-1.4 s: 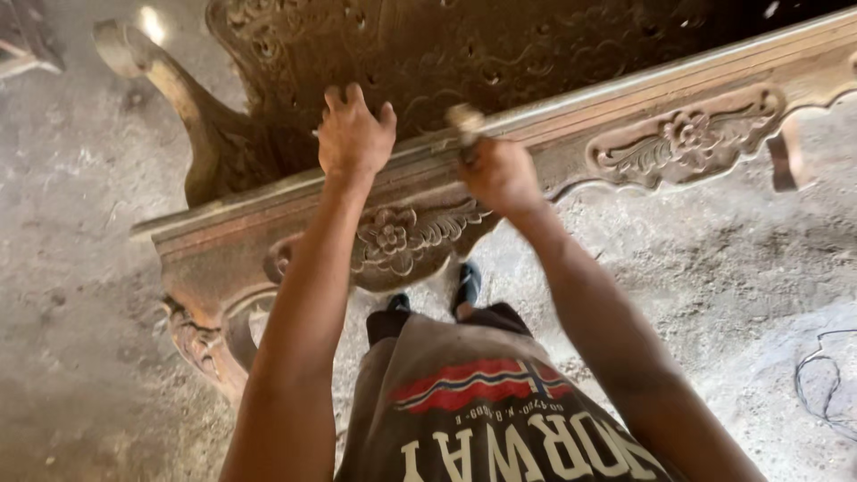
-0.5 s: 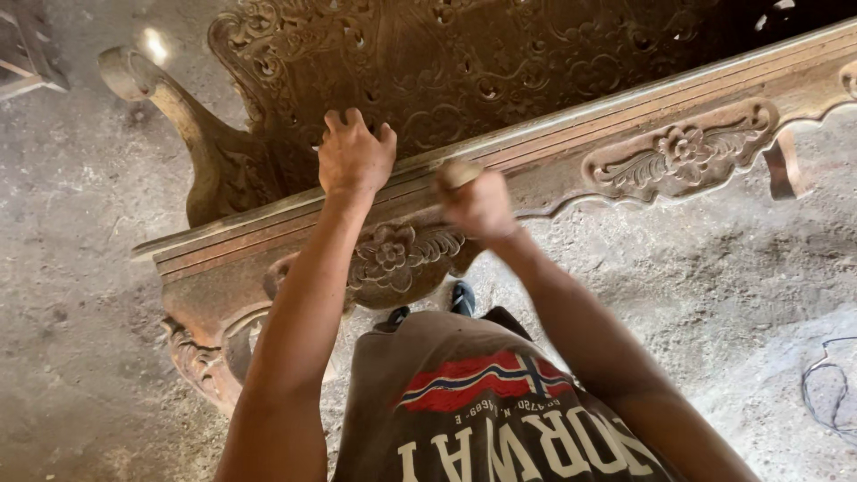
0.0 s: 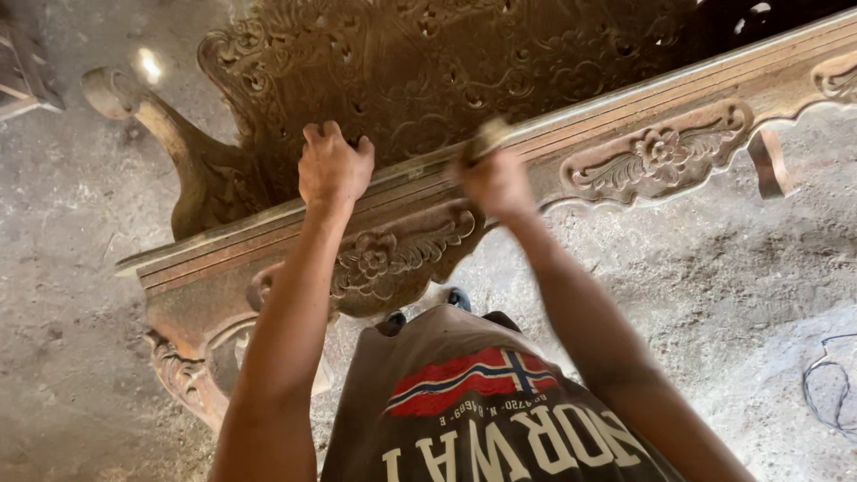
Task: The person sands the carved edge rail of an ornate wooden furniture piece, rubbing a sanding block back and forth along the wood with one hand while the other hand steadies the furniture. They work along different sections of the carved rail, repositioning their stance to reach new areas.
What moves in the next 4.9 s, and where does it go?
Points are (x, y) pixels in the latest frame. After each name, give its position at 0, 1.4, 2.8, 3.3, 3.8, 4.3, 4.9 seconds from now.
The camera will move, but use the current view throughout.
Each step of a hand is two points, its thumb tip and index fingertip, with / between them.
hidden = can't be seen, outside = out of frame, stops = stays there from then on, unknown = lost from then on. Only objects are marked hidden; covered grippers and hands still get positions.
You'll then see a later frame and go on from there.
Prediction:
wooden-handled sanding/scraping tool: (482, 145) (611, 102) (548, 120) (640, 108) (588, 160) (603, 150) (587, 160)
right hand: (481, 157)/(488, 156) (546, 131)/(568, 130) (565, 140)/(571, 142) (597, 137)/(615, 158) (588, 142)/(588, 145) (603, 135)/(606, 136) (579, 144)/(578, 151)

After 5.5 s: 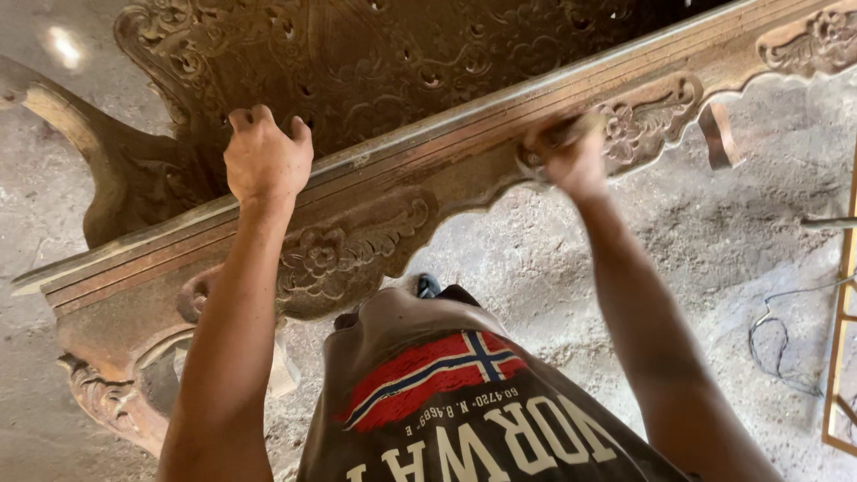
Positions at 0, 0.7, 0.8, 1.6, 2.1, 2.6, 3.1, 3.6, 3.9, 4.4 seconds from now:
wooden-handled sanding/scraping tool: (565, 133) (502, 100) (508, 96) (608, 55) (714, 71) (689, 80) (641, 98) (665, 77) (670, 81) (682, 36)
left hand: (294, 118)/(261, 121) (293, 118)/(261, 125) (289, 119)/(255, 125) (412, 83)/(372, 69) (408, 83)/(374, 85) (407, 85)/(371, 90) (406, 82)/(372, 75) (406, 82)/(371, 80) (409, 80)/(373, 78) (410, 82)/(378, 83)
right hand: (551, 123)/(551, 125) (513, 103)/(515, 116) (519, 105)/(526, 115) (603, 69)/(616, 77) (680, 73)/(682, 71) (645, 77)/(650, 89) (637, 84)/(642, 97) (657, 67)/(655, 63) (664, 60)/(654, 71) (653, 55)/(657, 75)

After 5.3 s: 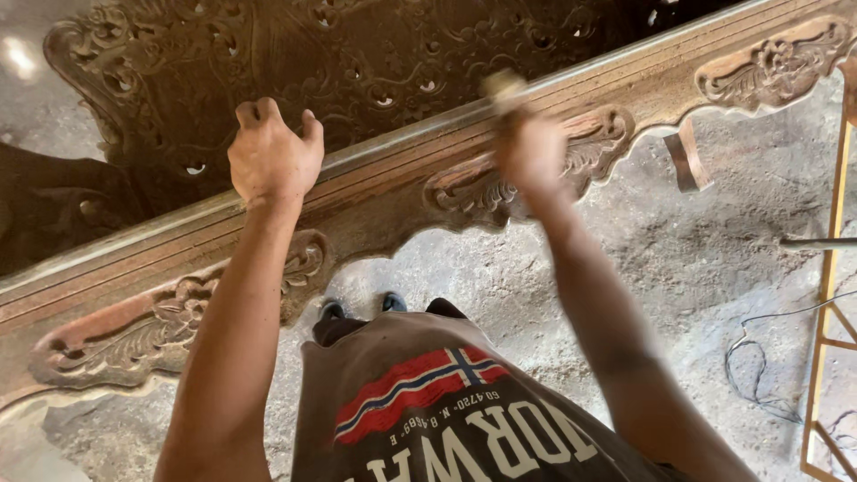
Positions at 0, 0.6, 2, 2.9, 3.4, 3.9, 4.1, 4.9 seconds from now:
wooden-handled sanding/scraping tool: (506, 104) (639, 36) (349, 150) (296, 174) (274, 185) (251, 215) (417, 143) (353, 155)
left hand: (305, 113)/(271, 118) (309, 115)/(274, 113) (152, 150)/(96, 125) (152, 152)/(113, 138) (143, 150)/(107, 125) (151, 152)/(114, 132) (156, 151)/(115, 131) (140, 147)/(106, 132)
right hand: (509, 108)/(514, 127) (578, 75)/(589, 87) (337, 163)/(345, 180) (302, 174)/(315, 189) (260, 187)/(267, 192) (244, 206)/(257, 200) (347, 149)/(379, 164) (327, 154)/(335, 158)

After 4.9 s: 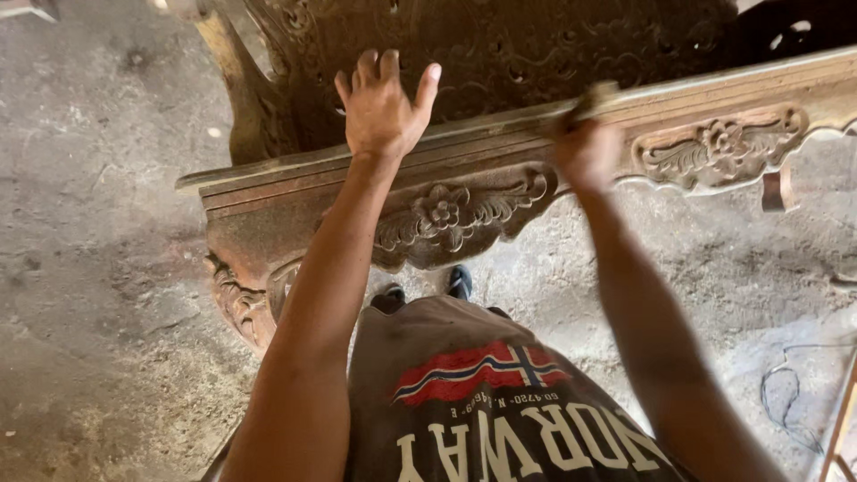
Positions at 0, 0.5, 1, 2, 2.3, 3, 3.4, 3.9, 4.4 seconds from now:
wooden-handled sanding/scraping tool: (585, 108) (609, 108) (573, 101) (517, 95) (555, 96) (676, 104) (636, 97) (474, 163) (542, 235)
left hand: (431, 69)/(388, 53) (438, 74)/(391, 56) (438, 73)/(396, 59) (430, 74)/(398, 60) (432, 78)/(396, 65) (430, 80)/(388, 64) (429, 81)/(386, 67) (427, 77)/(396, 55) (576, 252)/(569, 204)
right hand: (561, 104)/(561, 110) (554, 116)/(550, 134) (544, 107)/(548, 121) (504, 112)/(508, 120) (540, 118)/(548, 133) (609, 125)/(637, 120) (600, 114)/(604, 118) (493, 177)/(500, 190) (548, 216)/(544, 212)

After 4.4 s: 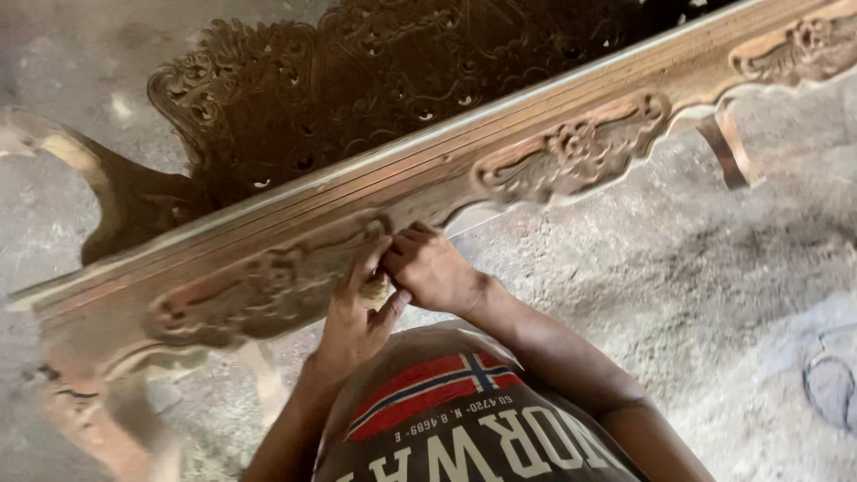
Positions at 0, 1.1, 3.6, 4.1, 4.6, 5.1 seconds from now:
wooden-handled sanding/scraping tool: (379, 281) (767, 151) outside outside outside outside
left hand: (405, 295)/(383, 247) (701, 177)/(708, 118) unknown
right hand: (398, 257)/(390, 255) (751, 136)/(748, 146) outside (824, 13)/(840, 9) (844, 10)/(854, 9) outside/(856, 20)

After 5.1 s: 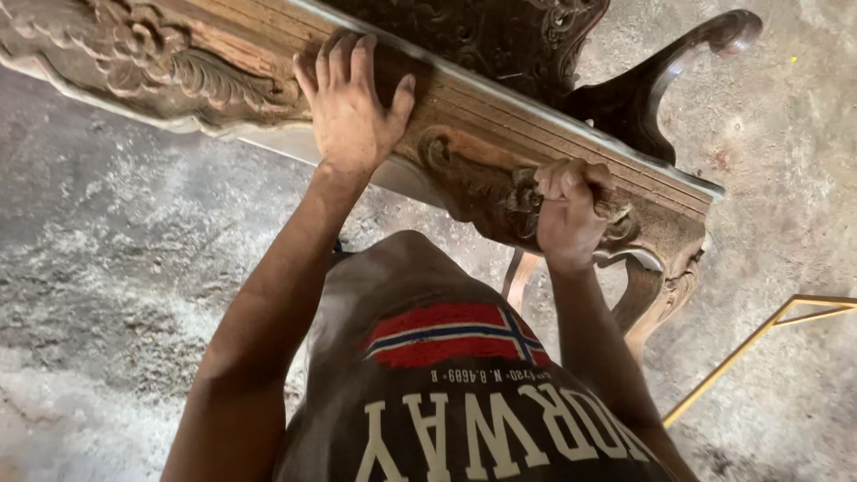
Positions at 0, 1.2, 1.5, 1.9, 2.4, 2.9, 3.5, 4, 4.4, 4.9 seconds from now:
wooden-handled sanding/scraping tool: (592, 204) (558, 149) (512, 136) (505, 129) (499, 137) (511, 152) (502, 159) (493, 138) (489, 171) (498, 122)
right hand: (570, 192)/(563, 202) (519, 154)/(531, 164) (478, 145)/(494, 156) (485, 142)/(499, 156) (492, 114)/(487, 123) (489, 139)/(492, 160) (482, 131)/(478, 144) (517, 131)/(495, 155) (469, 147)/(479, 165) (461, 108)/(465, 122)

